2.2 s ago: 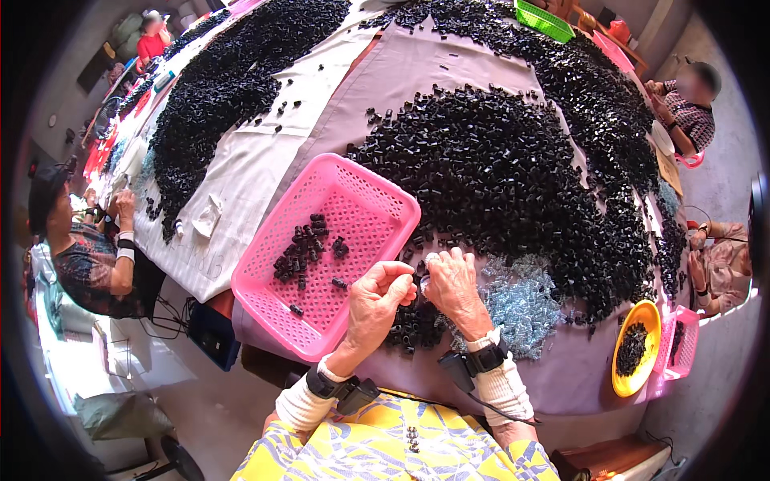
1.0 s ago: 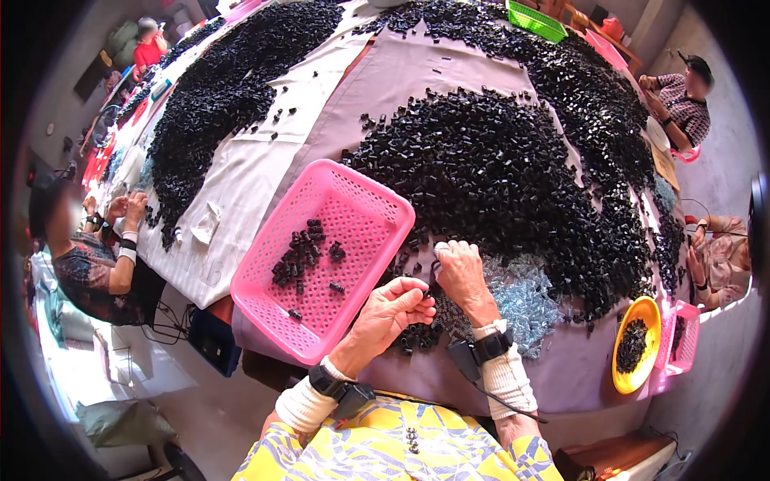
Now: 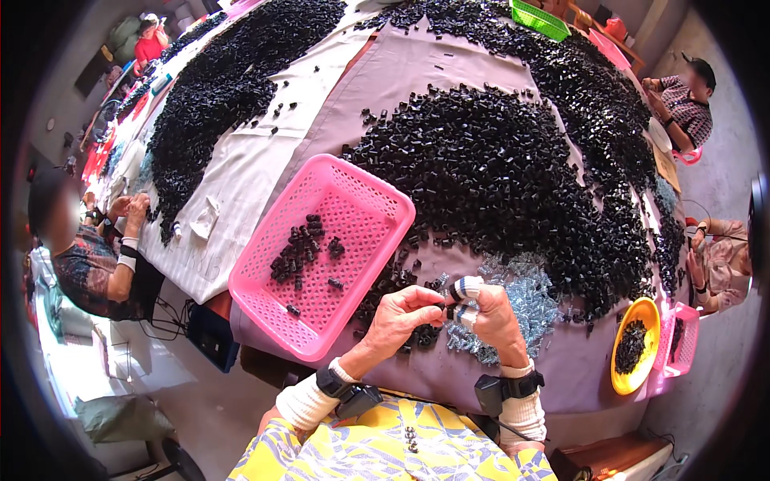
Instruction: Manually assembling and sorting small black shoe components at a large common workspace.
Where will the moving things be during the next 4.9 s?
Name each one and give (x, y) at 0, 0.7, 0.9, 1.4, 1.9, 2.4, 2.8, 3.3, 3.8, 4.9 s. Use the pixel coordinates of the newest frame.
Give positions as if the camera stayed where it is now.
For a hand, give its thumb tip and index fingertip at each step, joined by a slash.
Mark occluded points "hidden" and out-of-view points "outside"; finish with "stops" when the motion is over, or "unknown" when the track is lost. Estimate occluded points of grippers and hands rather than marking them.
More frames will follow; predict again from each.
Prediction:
small black plastic clip piece: (443, 307) (446, 316) (440, 315) (412, 278) (437, 286) (435, 283) (446, 284) (448, 289) (449, 291) (441, 283)
small black plastic clip piece: hidden hidden hidden (432, 272) (447, 283) (446, 281) (455, 287) (455, 290) (453, 297) (452, 284)
left hand: (437, 310)/(441, 299) (442, 319)/(448, 307) (435, 321)/(440, 309) (410, 284)/(408, 274) (439, 293)/(434, 281) (440, 292)/(434, 278) (444, 290)/(448, 276) (444, 295)/(449, 282) (445, 295)/(448, 284) (444, 288)/(443, 274)
right hand: (453, 311)/(450, 297) (455, 313)/(454, 310) (443, 277)/(440, 269) (436, 277)/(435, 263) (457, 300)/(450, 282) (457, 301)/(452, 286) (462, 299)/(459, 281) (463, 304)/(453, 282) (461, 309)/(455, 293) (460, 301)/(456, 279)

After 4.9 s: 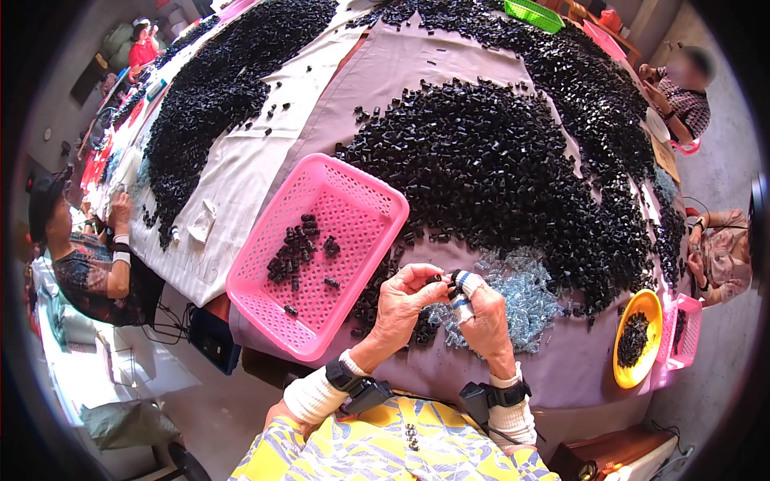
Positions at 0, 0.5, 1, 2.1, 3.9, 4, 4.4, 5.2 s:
small black plastic clip piece: (437, 279) (445, 283) (449, 284) (448, 286) (431, 287) (405, 274) (373, 270) (317, 262)
small black plastic clip piece: (448, 280) (455, 287) (455, 289) (452, 288) (431, 287) (405, 274) (373, 270) (317, 262)
left hand: (439, 284)/(439, 271) (445, 289)/(448, 273) (445, 292)/(450, 272) (441, 290)/(450, 277) (433, 294)/(445, 298) (399, 281)/(416, 281) (347, 267)/(369, 261) (441, 291)/(444, 279)
right hand: (456, 297)/(451, 275) (459, 293)/(461, 276) (462, 297)/(460, 282) (458, 300)/(458, 286) (454, 310)/(456, 288) (459, 297)/(460, 278) (441, 242)/(438, 237) (458, 287)/(450, 271)

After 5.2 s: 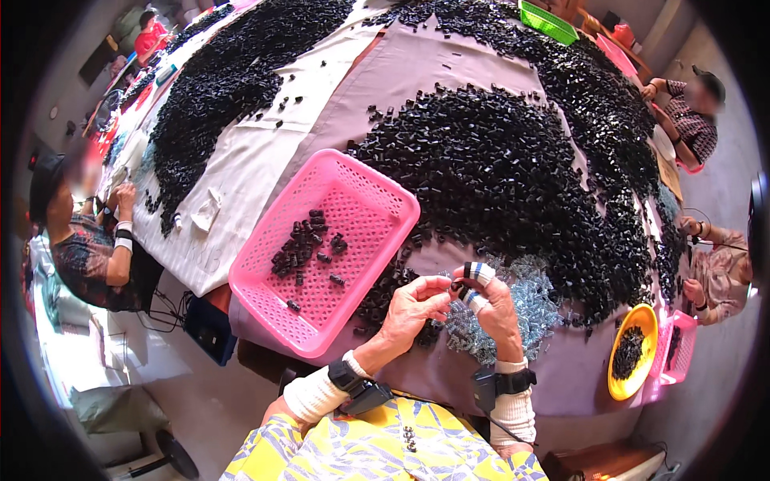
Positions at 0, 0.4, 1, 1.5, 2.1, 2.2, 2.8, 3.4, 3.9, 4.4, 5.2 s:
small black plastic clip piece: (458, 285) (454, 299) (447, 296) (435, 301) (429, 293) (431, 290) (447, 289) (466, 281) (471, 279) (476, 283) (459, 287)
left hand: (447, 295)/(450, 283) (439, 300)/(442, 298) (444, 305)/(446, 288) (432, 304)/(432, 297) (422, 297)/(422, 289) (424, 295)/(424, 286) (442, 293)/(443, 283) (458, 287)/(458, 282) (461, 283)/(462, 283) (463, 295)/(470, 270) (442, 281)/(455, 277)
right hand: (463, 292)/(457, 275) (463, 304)/(453, 277) (450, 302)/(448, 281) (456, 295)/(455, 279) (465, 273)/(459, 261) (459, 269)/(453, 260) (470, 289)/(464, 273) (471, 286)/(469, 277) (470, 289)/(470, 280) (481, 292)/(481, 278) (465, 297)/(465, 281)

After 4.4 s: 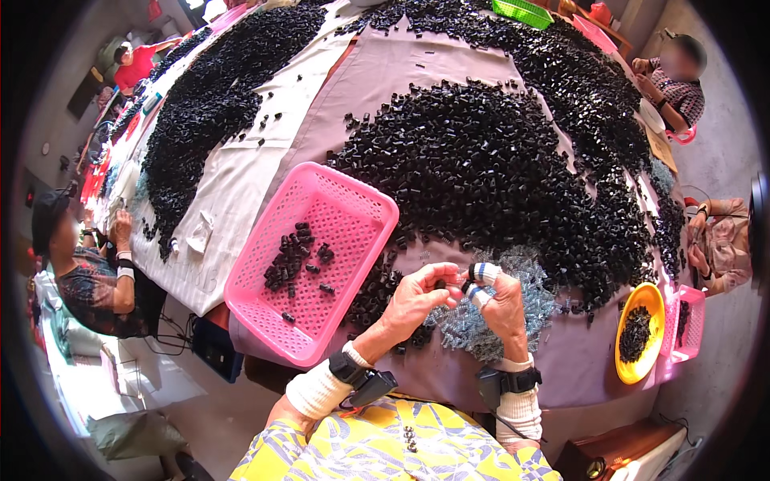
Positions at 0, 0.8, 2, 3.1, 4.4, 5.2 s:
small black plastic clip piece: (463, 279) (446, 285) (443, 310) (373, 276) (411, 290) (410, 292)
small black plastic clip piece: hidden hidden hidden (457, 264) (427, 297) (423, 295)
left hand: (451, 292)/(457, 267) (427, 281)/(441, 275) (431, 316)/(438, 304) (372, 282)/(371, 268) (410, 301)/(410, 288) (412, 299)/(411, 290)
right hand: (469, 287)/(468, 273) (453, 294)/(451, 278) (453, 316)/(445, 306) (462, 269)/(451, 253) (436, 316)/(426, 289) (434, 311)/(422, 295)

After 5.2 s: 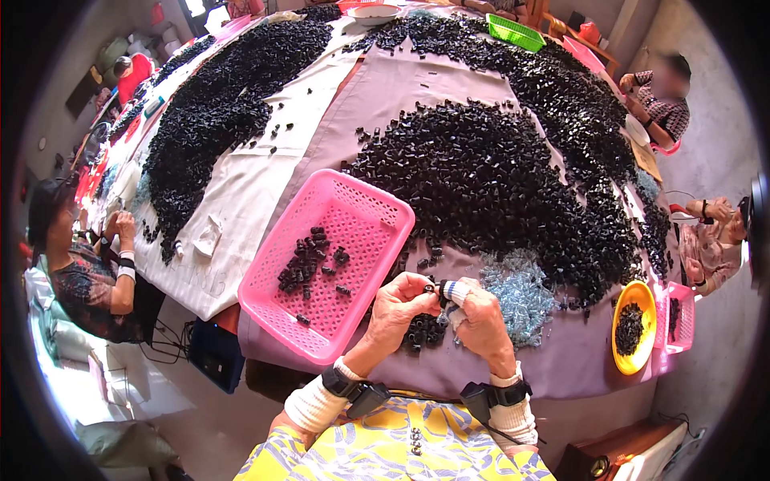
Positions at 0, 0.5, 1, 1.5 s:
small black plastic clip piece: (430, 289) (444, 287) (446, 279) (446, 281)
small black plastic clip piece: (442, 291) (454, 290) (457, 278) (453, 285)
left hand: (432, 295)/(430, 287) (446, 293)/(443, 283) (442, 288)/(444, 274) (443, 291)/(446, 272)
right hand: (452, 307)/(441, 291) (465, 308)/(457, 289) (460, 292)/(461, 269) (460, 295)/(456, 276)

